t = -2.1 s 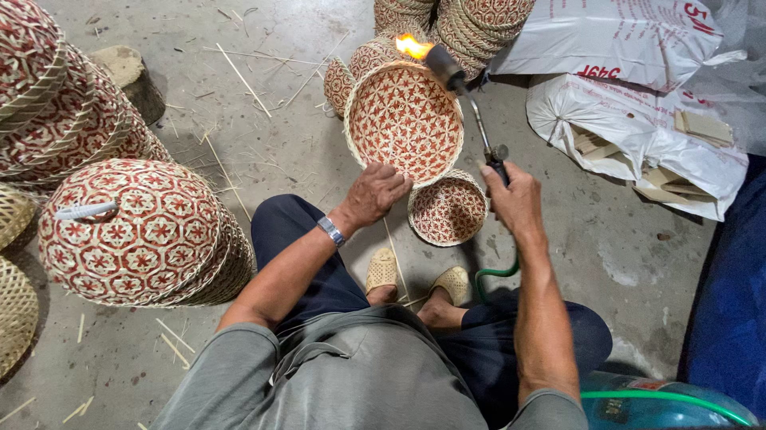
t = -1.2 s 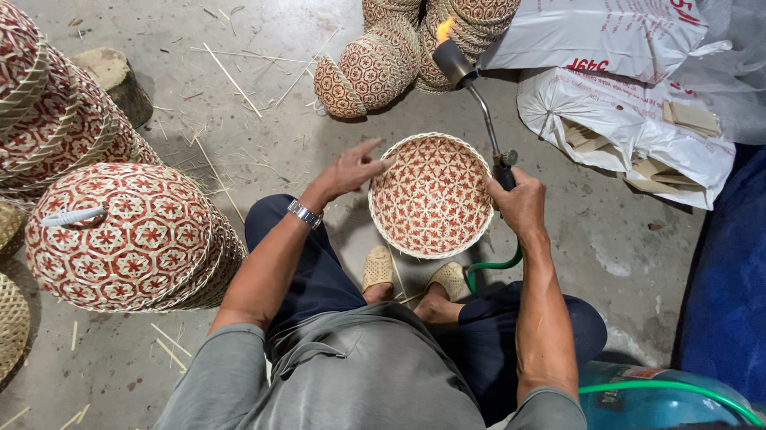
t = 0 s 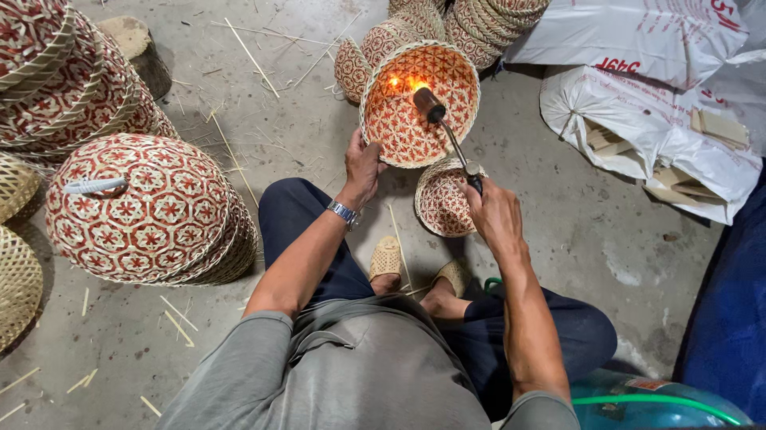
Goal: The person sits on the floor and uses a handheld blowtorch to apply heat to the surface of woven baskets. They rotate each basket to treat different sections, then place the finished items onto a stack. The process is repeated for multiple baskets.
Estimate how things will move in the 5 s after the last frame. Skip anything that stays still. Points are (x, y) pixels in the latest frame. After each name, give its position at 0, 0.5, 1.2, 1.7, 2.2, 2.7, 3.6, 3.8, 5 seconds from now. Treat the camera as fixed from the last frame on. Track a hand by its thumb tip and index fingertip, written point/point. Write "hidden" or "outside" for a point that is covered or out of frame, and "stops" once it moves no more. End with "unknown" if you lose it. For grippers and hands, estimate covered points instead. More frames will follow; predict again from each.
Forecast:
gas blowtorch with green hose: (454, 143) (449, 162) (460, 165) (474, 155) (480, 146) (476, 130) (453, 155) (441, 160) (518, 120)
red-patterned woven basket with loop handle: (419, 104) (398, 84) (375, 77) (369, 82) (376, 97) (395, 118) (417, 129) (419, 128) (403, 128)
left hand: (379, 141)/(373, 122) (363, 131)/(348, 111) (354, 134)/(338, 120) (349, 137)/(336, 123) (345, 141)/(337, 126) (356, 146)/(358, 136) (375, 146)/(376, 138) (376, 145)/(377, 137) (390, 176)/(380, 165)
right hand: (464, 186)/(479, 197) (468, 201)/(483, 204) (473, 215)/(487, 224) (486, 205)/(501, 219) (493, 191)/(507, 214) (490, 178)/(499, 195) (464, 194)/(482, 207) (454, 196)/(477, 206) (483, 174)/(487, 189)

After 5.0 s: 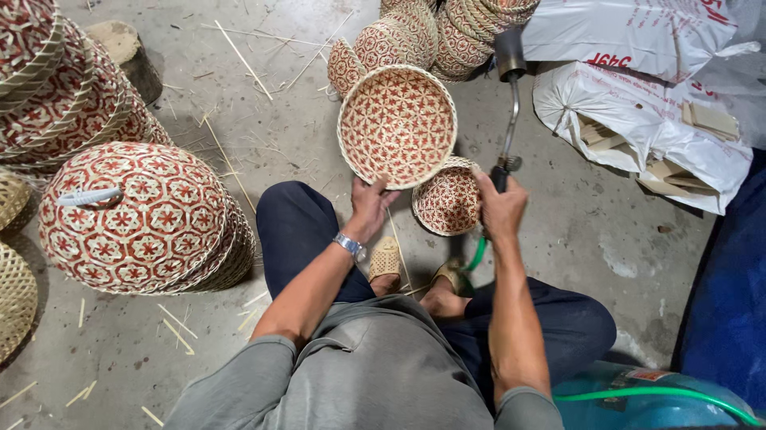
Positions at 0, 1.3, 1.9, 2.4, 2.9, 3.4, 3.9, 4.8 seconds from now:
gas blowtorch with green hose: (512, 117) (448, 161) (432, 157) (452, 181) (475, 168) (484, 162) (461, 168) (519, 162)
red-patterned woven basket with loop handle: (397, 127) (424, 146) (399, 107) (364, 89) (371, 100) (383, 117) (399, 135) (386, 159)
left hand: (385, 175)/(374, 164) (379, 164)/(378, 151) (364, 147)/(354, 132) (342, 138)/(324, 126) (335, 131)/(326, 124) (342, 128)/(332, 117) (355, 139)/(344, 107) (378, 177)/(373, 172)
right hand: (478, 172)/(482, 186) (461, 202)/(470, 206) (445, 197)/(461, 205) (472, 222)/(479, 220) (493, 209)/(501, 225) (500, 205)/(512, 221) (477, 203)/(494, 218) (527, 208)/(533, 230)

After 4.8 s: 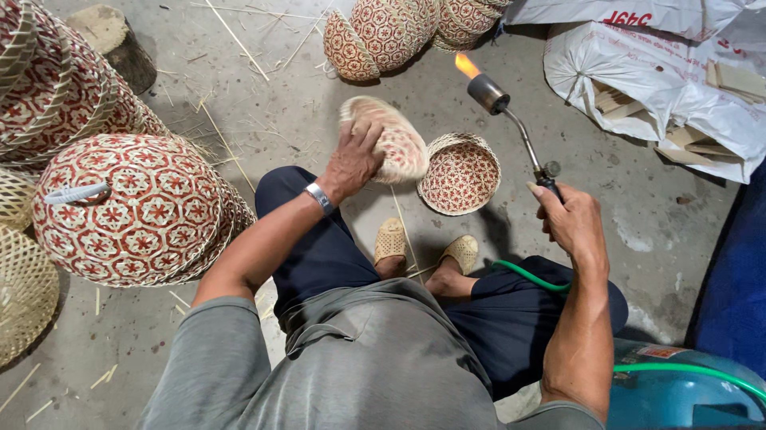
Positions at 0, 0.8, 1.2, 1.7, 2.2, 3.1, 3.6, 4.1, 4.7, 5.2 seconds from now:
gas blowtorch with green hose: (525, 137) (469, 159) (497, 119) (492, 83) (484, 97) (492, 86) (516, 109) (510, 111) (532, 105) (575, 97)
red-patterned woven basket with loop handle: (385, 140) (351, 96) (367, 101) (413, 138) (416, 160) (428, 163) hidden hidden (92, 194) (92, 194)
left hand: (378, 159)/(373, 154) (294, 90)/(314, 84) (305, 108)/(329, 97) (342, 134)/(368, 131) (373, 171)/(352, 139) (361, 137)/(364, 127) unknown
right hand: (535, 186)/(541, 209) (498, 203)/(504, 221) (505, 174)/(502, 193) (482, 142)/(479, 151) (459, 166)/(464, 167) (458, 168)/(467, 169) (487, 167)/(491, 173) (482, 169)/(485, 176) (501, 168)/(508, 175) (542, 148)/(547, 155)

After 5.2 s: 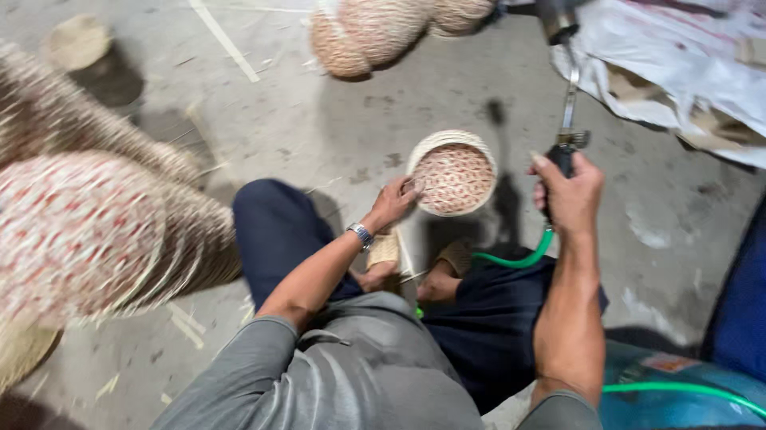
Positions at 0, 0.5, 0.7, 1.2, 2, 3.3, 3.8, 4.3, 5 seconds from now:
gas blowtorch with green hose: (570, 102) (550, 98) (540, 90) (537, 97) (474, 132) (469, 177) (473, 175) (473, 179) (452, 185)
red-patterned woven basket with loop handle: (452, 174) (428, 180) (419, 178) (397, 189) (399, 195) (332, 124) (319, 113) (324, 105) (323, 89)
small nested stack of red-patterned baskets: hidden (432, 183) (427, 182) (423, 195) (443, 192) (496, 263) stops
left hand: (418, 189)/(409, 175) (433, 139)/(433, 158) (432, 139)/(431, 140) (414, 176)/(400, 177) (419, 177)/(417, 203) (261, 79)/(261, 115) (236, 84)/(259, 91) (251, 102)/(277, 89) (244, 101)/(272, 90)
right hand: (537, 158)/(543, 164) (520, 159)/(524, 164) (516, 156)/(519, 163) (515, 160)/(520, 170) (437, 188)/(479, 181) (509, 231)/(520, 243) (516, 232)/(520, 246) (509, 234)/(511, 238) (486, 240)/(488, 240)

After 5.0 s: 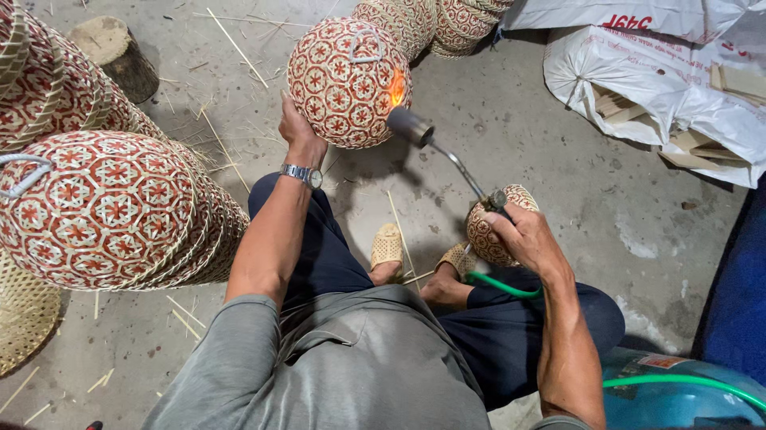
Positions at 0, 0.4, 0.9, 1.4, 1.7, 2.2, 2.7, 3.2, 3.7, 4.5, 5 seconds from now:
gas blowtorch with green hose: (461, 167) (467, 162) (470, 162) (466, 134) (455, 141) (453, 158) (507, 135) (520, 134) (516, 141) (525, 124) (511, 131)
red-patterned woven basket with loop handle: (349, 84) (339, 77) (337, 74) (360, 103) (376, 98) (369, 79) (376, 64) (392, 69) (373, 72) (374, 113) (382, 100)
left hand: (280, 91)/(304, 83) (272, 73)/(298, 74) (276, 63)/(288, 92) (326, 89)/(331, 107) (341, 100)/(354, 100) (318, 92)/(332, 74) (309, 77)/(326, 61) (319, 73)/(334, 57) (300, 67)/(316, 52) (335, 70)/(342, 82) (338, 80)/(349, 78)
right hand: (489, 215)/(492, 218) (498, 210)/(500, 216) (502, 207)/(503, 221) (500, 179)/(510, 199) (491, 186)/(503, 193) (493, 202)/(505, 205) (522, 191)/(524, 211) (545, 182)/(544, 203) (551, 189)/(555, 217) (560, 169)/(572, 200) (549, 176)/(567, 206)

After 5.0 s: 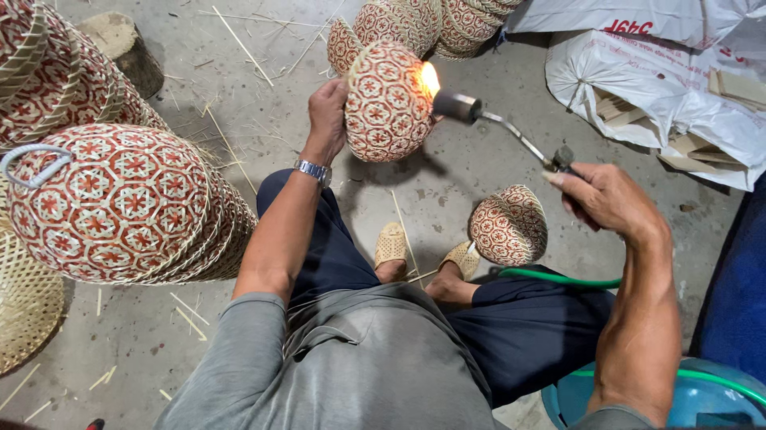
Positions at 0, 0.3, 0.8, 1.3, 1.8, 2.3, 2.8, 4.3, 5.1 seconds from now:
gas blowtorch with green hose: (516, 134) (517, 144) (473, 143) (509, 154) (522, 124) (505, 137) (498, 146) (516, 104) (468, 154)
red-patterned woven basket with loop handle: (388, 103) (382, 100) (379, 98) (375, 76) (396, 119) (396, 122) (366, 107) (450, 175) (412, 135)
left hand: (345, 82)/(356, 80) (329, 88)/(339, 82) (337, 93)/(344, 87) (312, 82)/(326, 69) (360, 100)/(372, 98) (380, 117)/(384, 108) (381, 164)/(384, 162) (438, 181)/(431, 142) (367, 156)/(366, 151)
right hand: (552, 177)/(570, 207) (554, 187)/(569, 215) (510, 189)/(521, 207) (542, 196)/(549, 221) (553, 167)/(561, 192) (533, 185)/(547, 207) (524, 187)/(538, 206) (501, 165)/(514, 176) (477, 204)/(488, 211)

